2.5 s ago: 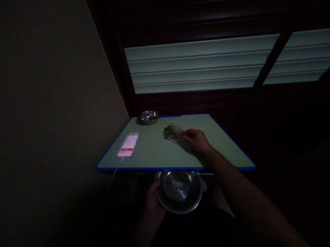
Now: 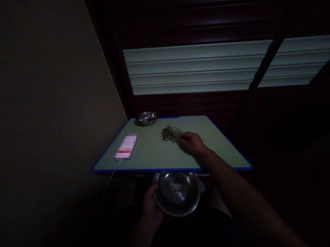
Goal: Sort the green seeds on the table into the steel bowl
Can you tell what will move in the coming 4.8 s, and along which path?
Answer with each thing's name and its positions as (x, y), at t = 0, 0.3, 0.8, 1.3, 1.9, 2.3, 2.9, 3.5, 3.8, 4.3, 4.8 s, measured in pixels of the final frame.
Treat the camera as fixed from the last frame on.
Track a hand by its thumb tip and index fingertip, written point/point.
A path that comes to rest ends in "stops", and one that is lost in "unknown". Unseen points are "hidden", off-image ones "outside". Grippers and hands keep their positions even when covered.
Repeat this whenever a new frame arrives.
clear plastic protractor: (180, 140) (180, 141) (181, 141) (180, 141) (178, 142) (178, 143) (177, 145) (176, 144) (177, 147) (176, 152) (178, 160)
right hand: (180, 140)/(178, 140) (181, 140)/(179, 140) (181, 141)/(180, 141) (181, 141)/(178, 141) (181, 142)/(179, 141) (181, 143)/(179, 142) (178, 145)/(178, 145) (180, 144)/(176, 141) (178, 145)/(176, 142) (177, 148)/(173, 148) (174, 158)/(171, 156)

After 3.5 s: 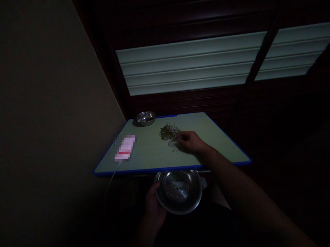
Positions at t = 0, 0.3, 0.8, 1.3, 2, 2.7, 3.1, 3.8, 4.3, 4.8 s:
clear plastic protractor: (176, 143) (176, 145) (176, 150) (178, 158) (178, 163) (178, 141) (179, 141) (179, 139) (179, 138) (178, 136)
right hand: (179, 142)/(175, 139) (178, 143)/(175, 140) (177, 147)/(173, 146) (174, 156)/(171, 154) (175, 159)/(173, 157) (179, 142)/(179, 142) (182, 142)/(178, 141) (180, 140)/(179, 141) (180, 138)/(180, 139) (179, 137)/(178, 138)

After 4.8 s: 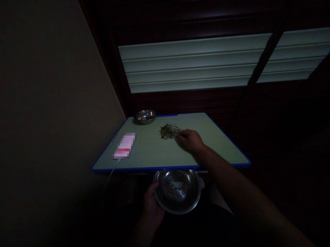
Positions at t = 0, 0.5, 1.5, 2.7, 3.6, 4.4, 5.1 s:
clear plastic protractor: (178, 135) (178, 138) (180, 137) (179, 138) (179, 138) (177, 140) (175, 142)
right hand: (179, 137)/(178, 137) (180, 138)/(178, 138) (180, 137)/(179, 138) (179, 138)/(178, 139) (179, 138)/(178, 139) (178, 140)/(177, 140) (176, 143)/(176, 144)

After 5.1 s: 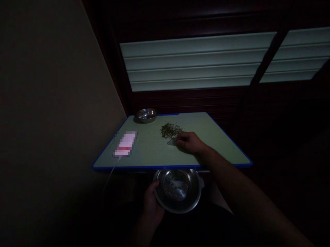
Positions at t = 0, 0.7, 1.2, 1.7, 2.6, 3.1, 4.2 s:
clear plastic protractor: (175, 141) (175, 144) (176, 149) (177, 155) (178, 160) (178, 160) (177, 141)
right hand: (177, 143)/(176, 143) (176, 145)/(173, 139) (175, 146)/(174, 145) (174, 153)/(175, 151) (174, 157)/(174, 154) (174, 157)/(174, 153) (177, 141)/(177, 141)

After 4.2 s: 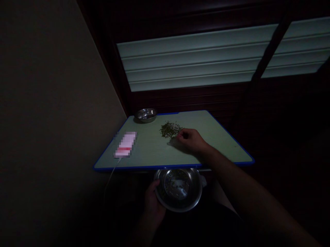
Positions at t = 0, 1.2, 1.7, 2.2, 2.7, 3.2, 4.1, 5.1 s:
clear plastic protractor: (177, 141) (181, 137) (182, 135) (181, 135) (181, 135) (181, 134) stops
right hand: (177, 140)/(178, 140) (181, 136)/(180, 137) (183, 135)/(182, 135) (183, 135)/(182, 135) (182, 135)/(181, 135) stops

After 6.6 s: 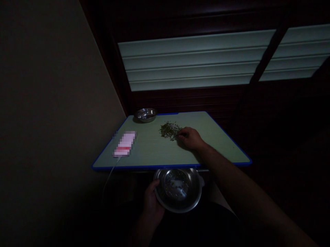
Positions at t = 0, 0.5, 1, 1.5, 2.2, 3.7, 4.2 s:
clear plastic protractor: (179, 136) (176, 139) (180, 136) (177, 139) (176, 143) (178, 157) (178, 160)
right hand: (180, 137)/(177, 136) (179, 138)/(176, 138) (184, 135)/(180, 133) (181, 137)/(178, 134) (177, 143)/(175, 139) (175, 157)/(175, 152) (175, 160)/(175, 154)

